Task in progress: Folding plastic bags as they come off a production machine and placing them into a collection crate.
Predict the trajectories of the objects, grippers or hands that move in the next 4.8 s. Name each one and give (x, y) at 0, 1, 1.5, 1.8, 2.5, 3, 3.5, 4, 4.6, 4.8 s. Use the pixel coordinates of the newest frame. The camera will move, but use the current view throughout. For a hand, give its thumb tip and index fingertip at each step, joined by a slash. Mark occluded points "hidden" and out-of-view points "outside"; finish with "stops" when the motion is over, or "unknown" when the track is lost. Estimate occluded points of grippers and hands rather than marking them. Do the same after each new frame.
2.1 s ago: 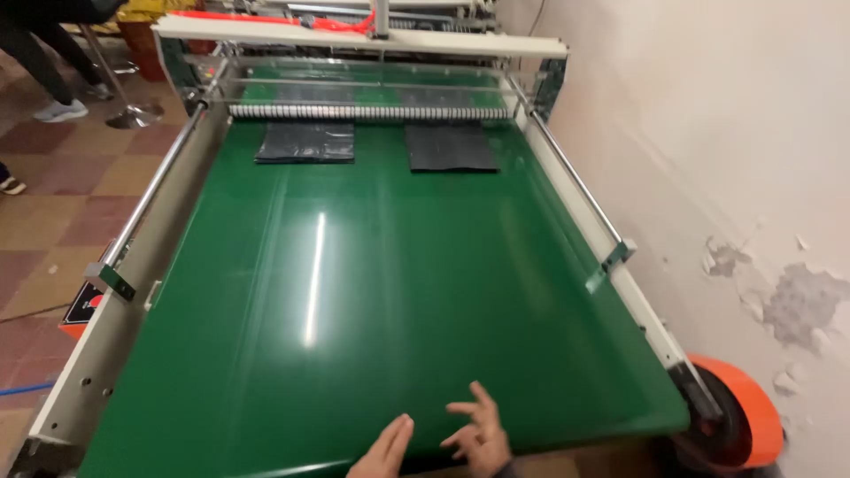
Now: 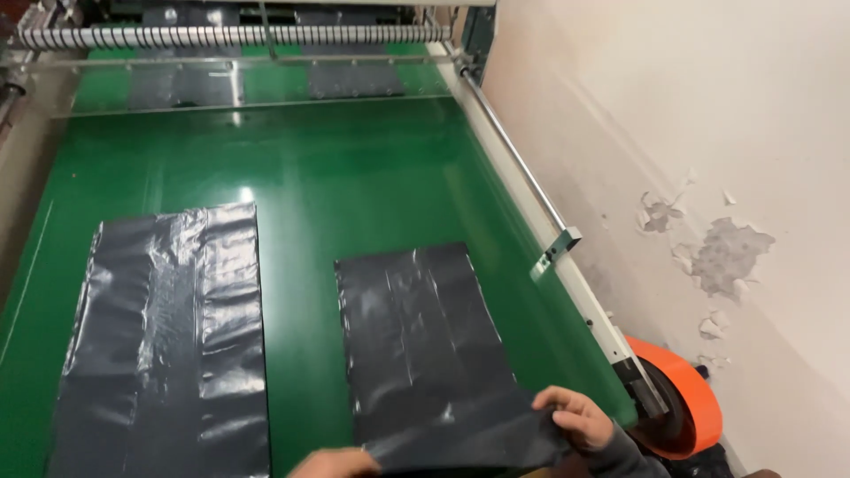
black plastic bag: (428, 358) (411, 335) (416, 359) (421, 355) (423, 352) (443, 375) (448, 364) stops
black plastic bag: (170, 345) (170, 345) (170, 345) (170, 345) (170, 345) (170, 345) (162, 375) (168, 365) (257, 382) (270, 360)
right hand: (551, 407)/(537, 396) (436, 284)/(436, 270) (493, 365)/(484, 354) (439, 356)/(438, 323) (413, 428)/(401, 376) (468, 383)/(459, 378) (415, 409)/(407, 388) outside/(245, 436) (351, 360)/(345, 337) (316, 282)/(322, 265)

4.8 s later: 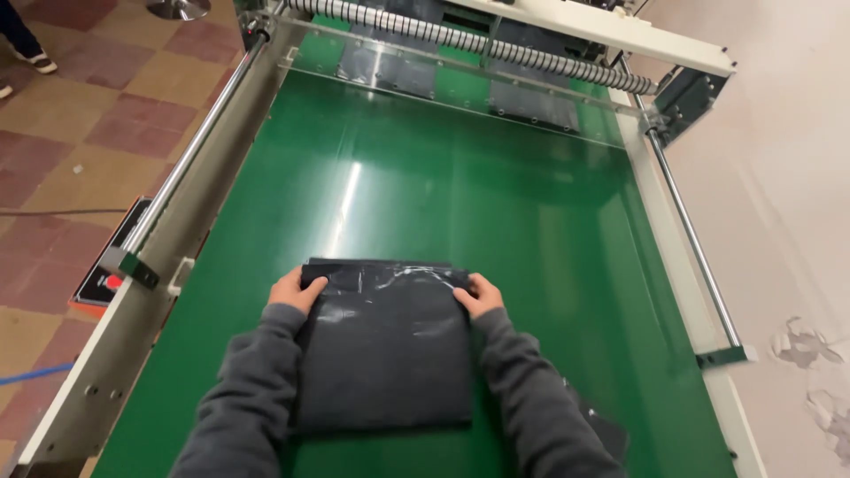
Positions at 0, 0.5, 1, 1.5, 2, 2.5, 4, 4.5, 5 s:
black plastic bag: (385, 345) (378, 346) (369, 380) (397, 388) (404, 387) (563, 422) outside outside outside
black plastic bag: hidden hidden hidden hidden hidden hidden hidden (611, 295) (565, 342)
left hand: (323, 282)/(318, 274) (346, 304)/(348, 305) (290, 373)/(277, 350) (374, 425)/(375, 439) (383, 375)/(362, 364) (550, 398)/(532, 389) outside outside outside/(529, 468)
right hand: (458, 294)/(466, 279) (418, 285)/(423, 267) (439, 398)/(431, 386) (394, 469)/(377, 453) (424, 413)/(420, 401) (602, 435)/(634, 428) outside outside outside

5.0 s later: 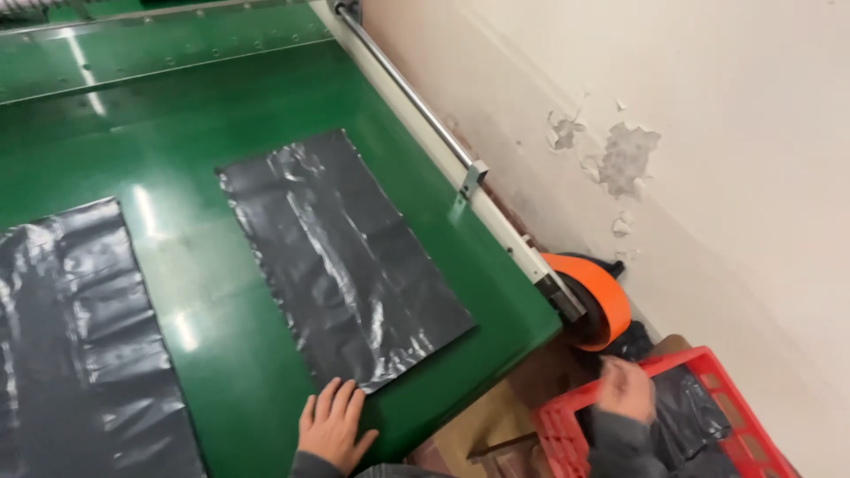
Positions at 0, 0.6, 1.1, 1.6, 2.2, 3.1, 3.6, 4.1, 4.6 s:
black plastic bag: (340, 259) (341, 265) (350, 313) (353, 316) (339, 319) (360, 347) (393, 335) (390, 324) (390, 324)
black plastic bag: (73, 352) (73, 352) (73, 352) (73, 352) (73, 352) (73, 352) (73, 352) (38, 419) (36, 415)
left hand: (371, 433)/(360, 382) (383, 422)/(359, 373) (320, 448)/(318, 435) (275, 270)/(262, 270) (267, 307)/(311, 308) (357, 406)/(356, 401) (364, 320)/(349, 321) (237, 476)/(175, 445) outside/(179, 470)
right hand: (594, 365)/(596, 358) (450, 310)/(461, 305) (488, 340)/(474, 337) (395, 254)/(408, 246) (375, 262)/(370, 250) (373, 408)/(346, 392) (422, 343)/(412, 335) (294, 403)/(277, 391) outside/(151, 472)

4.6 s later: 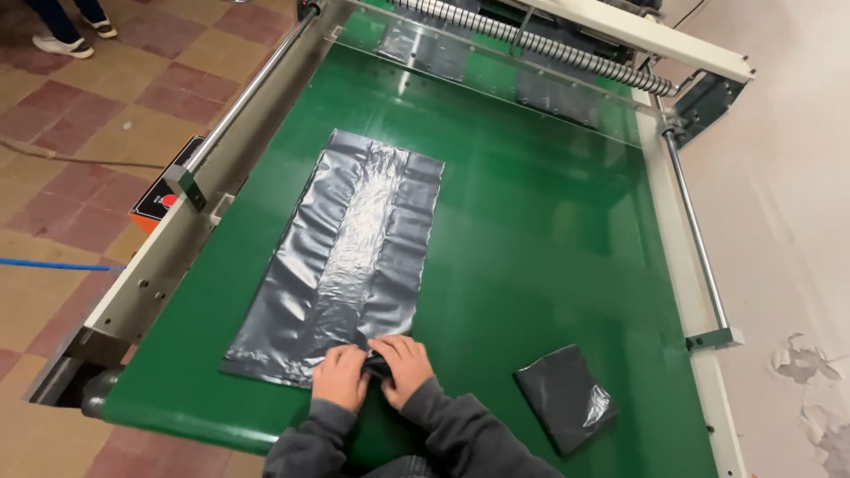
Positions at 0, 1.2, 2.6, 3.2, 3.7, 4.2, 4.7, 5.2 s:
black plastic bag: (345, 259) (400, 297) (418, 345) (472, 363) (569, 393) (575, 397) outside outside
left hand: (368, 377)/(366, 359) (354, 221)/(342, 214) (394, 308)/(389, 332) (462, 330)/(459, 320) (558, 356)/(541, 344) (569, 367)/(554, 347) outside/(665, 466) (565, 447)/(567, 442)
right hand: (389, 379)/(375, 347) (441, 239)/(452, 214) (438, 376)/(435, 359) (474, 382)/(487, 369) (583, 410)/(631, 407) (593, 413)/(639, 403) outside outside

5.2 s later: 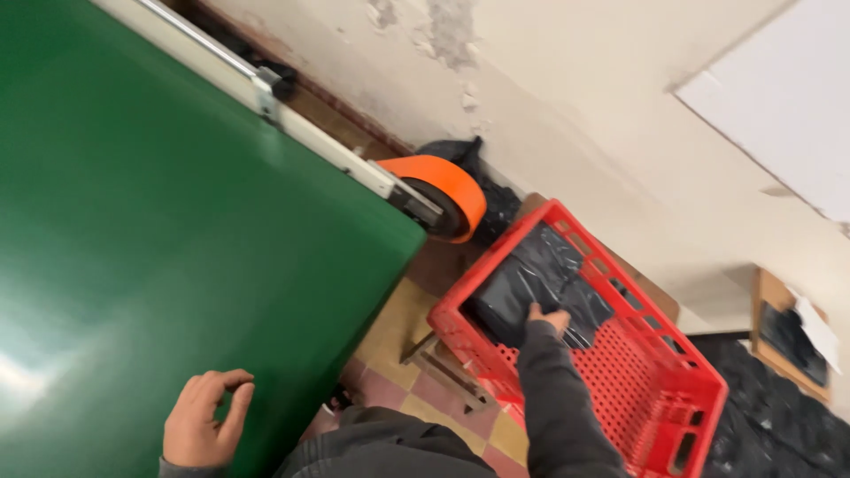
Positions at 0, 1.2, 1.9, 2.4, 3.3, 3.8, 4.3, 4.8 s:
black plastic bag: (511, 299) (471, 306) stops
black plastic bag: hidden (79, 251) (61, 360) (147, 355) (136, 415) (172, 390) (209, 341) (187, 358)
left hand: (248, 384)/(245, 378) (244, 420)/(184, 381) outside outside outside/(46, 438) (205, 455)/(209, 448) (161, 369)/(148, 379) outside
right hand: (541, 301)/(565, 307) (281, 260)/(305, 223) (321, 296)/(292, 288) (150, 243)/(152, 224) (251, 365)/(226, 369) (237, 441)/(190, 440) (278, 317)/(269, 312) outside

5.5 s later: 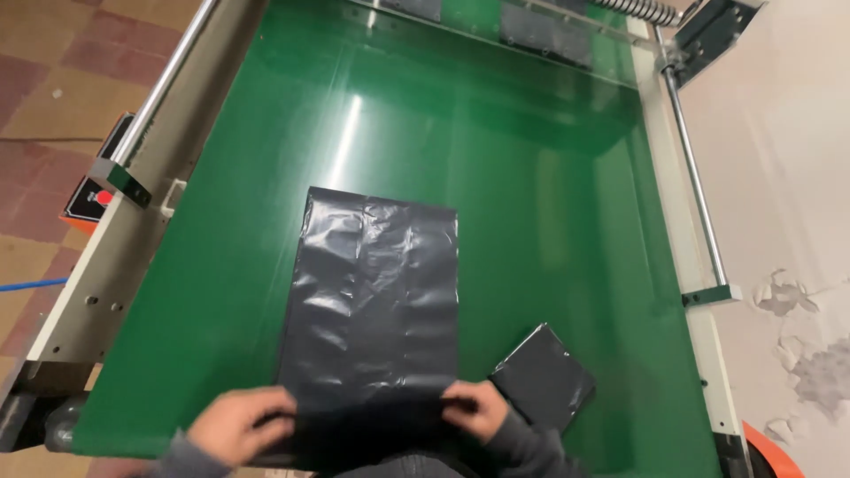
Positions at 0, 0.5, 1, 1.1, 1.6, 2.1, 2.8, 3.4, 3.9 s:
black plastic bag: (375, 319) (385, 274) (385, 259) (379, 259) (379, 292) (399, 320) (449, 340) (545, 373) (552, 390)
left hand: (289, 422)/(293, 404) (324, 214)/(309, 201) (370, 214)/(351, 199) (365, 224)/(369, 226) (312, 307)/(297, 275) (362, 379)/(363, 371) (423, 320)/(416, 307) (523, 344)/(504, 331) (540, 367)/(536, 348)
right hand: (447, 407)/(445, 396) (445, 208)/(451, 204) (422, 207)/(427, 194) (424, 212)/(427, 202) (448, 320)/(440, 309) (382, 381)/(371, 355) (454, 347)/(461, 335) (557, 370)/(583, 363) (580, 387)/(624, 353)

